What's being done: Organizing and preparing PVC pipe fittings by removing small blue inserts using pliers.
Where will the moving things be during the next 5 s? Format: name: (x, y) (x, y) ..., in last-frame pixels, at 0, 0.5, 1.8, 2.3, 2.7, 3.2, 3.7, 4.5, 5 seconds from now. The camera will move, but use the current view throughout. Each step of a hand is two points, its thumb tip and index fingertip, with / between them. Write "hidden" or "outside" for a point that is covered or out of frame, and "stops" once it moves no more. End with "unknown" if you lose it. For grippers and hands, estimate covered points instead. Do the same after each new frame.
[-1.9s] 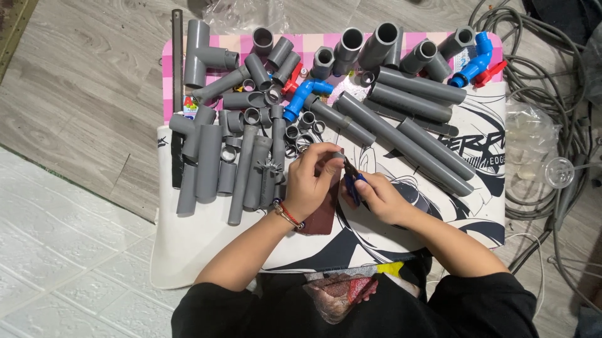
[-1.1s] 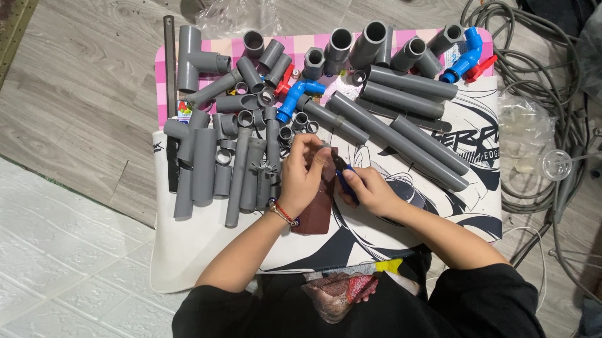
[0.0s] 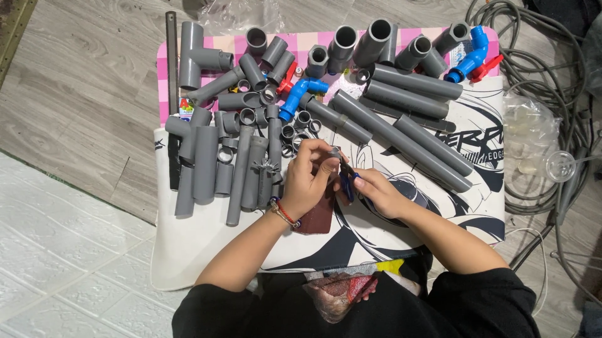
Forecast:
small gray PVC piece: (334, 152) (333, 152) (329, 144) (336, 147) (334, 145) (334, 146) (334, 146) (332, 142) (329, 141)
left hand: (337, 158)/(329, 149) (338, 157)/(328, 149) (329, 144)/(322, 143) (336, 153)/(335, 139) (333, 150)/(335, 135) (335, 151)/(335, 139) (335, 149)/(333, 139) (333, 144)/(327, 143) (332, 143)/(327, 145)
right hand: (356, 176)/(340, 193) (355, 177)/(340, 194) (358, 163)/(347, 191) (352, 173)/(339, 191) (352, 174)/(339, 193) (348, 174)/(340, 194) (351, 169)/(343, 194) (353, 160)/(347, 194) (357, 151)/(348, 186)

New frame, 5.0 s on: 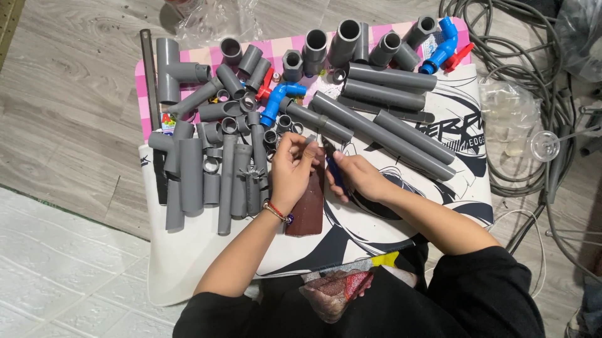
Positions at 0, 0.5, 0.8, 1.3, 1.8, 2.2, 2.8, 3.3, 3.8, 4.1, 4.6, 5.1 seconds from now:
small gray PVC piece: (310, 141) (314, 145) (315, 150) (316, 151) (318, 152) (317, 144) (318, 136) (320, 143) (321, 151) stops
left hand: (313, 143)/(309, 145) (319, 149)/(319, 135) (321, 153)/(319, 153) (307, 150)/(318, 159) (311, 151)/(319, 160) (317, 147)/(318, 151) (313, 137)/(318, 145) (315, 144)/(323, 154) (308, 145)/(318, 157) (310, 151)/(321, 163) stops
right hand: (339, 148)/(333, 183) (340, 164)/(317, 180) (338, 169)/(320, 189) (340, 169)/(322, 188) (337, 168)/(325, 192) (337, 160)/(330, 191) (334, 151)/(329, 187) (334, 168)/(327, 188) (337, 174)/(329, 192) (337, 174)/(331, 193) (337, 173)/(337, 192) (338, 172)/(336, 191)

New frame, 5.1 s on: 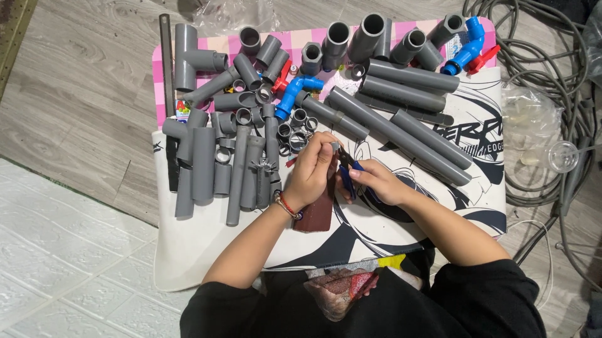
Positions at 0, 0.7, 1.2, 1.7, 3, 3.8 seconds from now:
small gray PVC piece: (335, 146) (335, 144) (335, 143) (335, 143) (328, 132) (331, 135)
left hand: (324, 146)/(332, 158) (329, 144)/(336, 155) (328, 143)/(335, 153) (331, 143)/(334, 155) (328, 131)/(327, 139) (332, 138)/(330, 147)
right hand: (351, 169)/(347, 189) (350, 168)/(347, 189) (350, 168)/(342, 187) (348, 169)/(342, 189) (341, 151)/(340, 183) (339, 164)/(344, 187)

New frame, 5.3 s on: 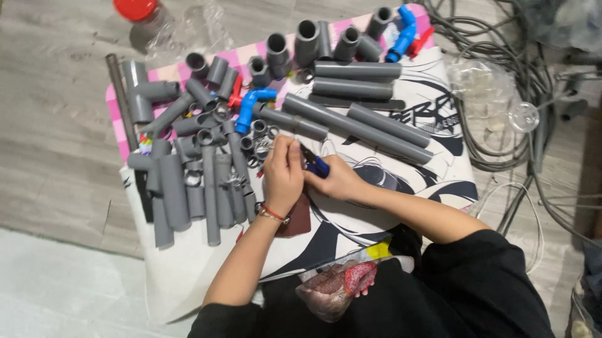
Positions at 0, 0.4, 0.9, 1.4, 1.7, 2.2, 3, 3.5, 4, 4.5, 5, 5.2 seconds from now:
blue-handled cutting pliers: (313, 161) (316, 162) (320, 170) (326, 173) stops
small gray PVC piece: hidden (296, 144) (298, 154) (293, 167) (298, 169) (296, 165) stops
left hand: (296, 143)/(299, 153) (291, 143)/(298, 156) (289, 152)/(300, 162) (283, 168)/(297, 177) (290, 169)/(301, 175) (289, 164)/(297, 164) (293, 162)/(294, 159) stops
right hand: (300, 177)/(321, 187) (304, 176)/(320, 193) (321, 191)/(317, 190) (332, 192)/(318, 186) (329, 191)/(316, 186) stops

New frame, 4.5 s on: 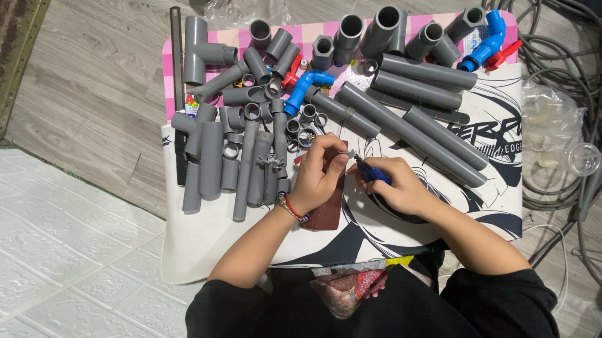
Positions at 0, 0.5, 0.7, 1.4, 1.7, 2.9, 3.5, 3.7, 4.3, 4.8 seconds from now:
left hand: (346, 153)/(345, 150) (347, 153)/(346, 150) (347, 153)/(346, 149) (348, 153)/(345, 150) (349, 153)/(346, 150) (348, 153)/(344, 149) (347, 149)/(343, 149) (347, 149)/(346, 151) (350, 151)/(349, 154) (359, 148)/(352, 153)
right hand: (369, 187)/(361, 187) (368, 186)/(362, 186) (368, 187)/(361, 187) (370, 185)/(364, 187) (368, 183)/(365, 188) (369, 185)/(365, 189) (365, 180)/(363, 187) (367, 181)/(363, 187) (367, 180)/(361, 186) (353, 171)/(366, 189)

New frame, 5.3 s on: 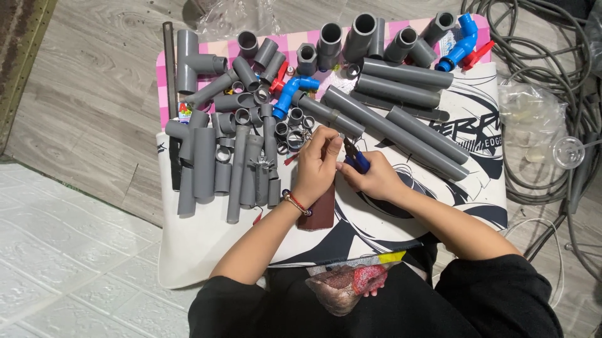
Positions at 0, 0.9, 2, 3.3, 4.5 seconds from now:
blue-handled cutting pliers: (355, 157) (356, 154) (360, 159) (499, 107) (421, 124)
small gray PVC piece: (340, 136) (344, 133) (346, 139) (348, 147) (343, 151)
left hand: (339, 137)/(339, 146) (344, 139)/(345, 139) (346, 140)/(344, 139) (348, 149)/(345, 147) (348, 156)/(347, 143)
right hand: (341, 166)/(353, 185) (342, 163)/(351, 180) (345, 172)/(361, 191) (521, 81)/(513, 84) (403, 143)/(394, 131)

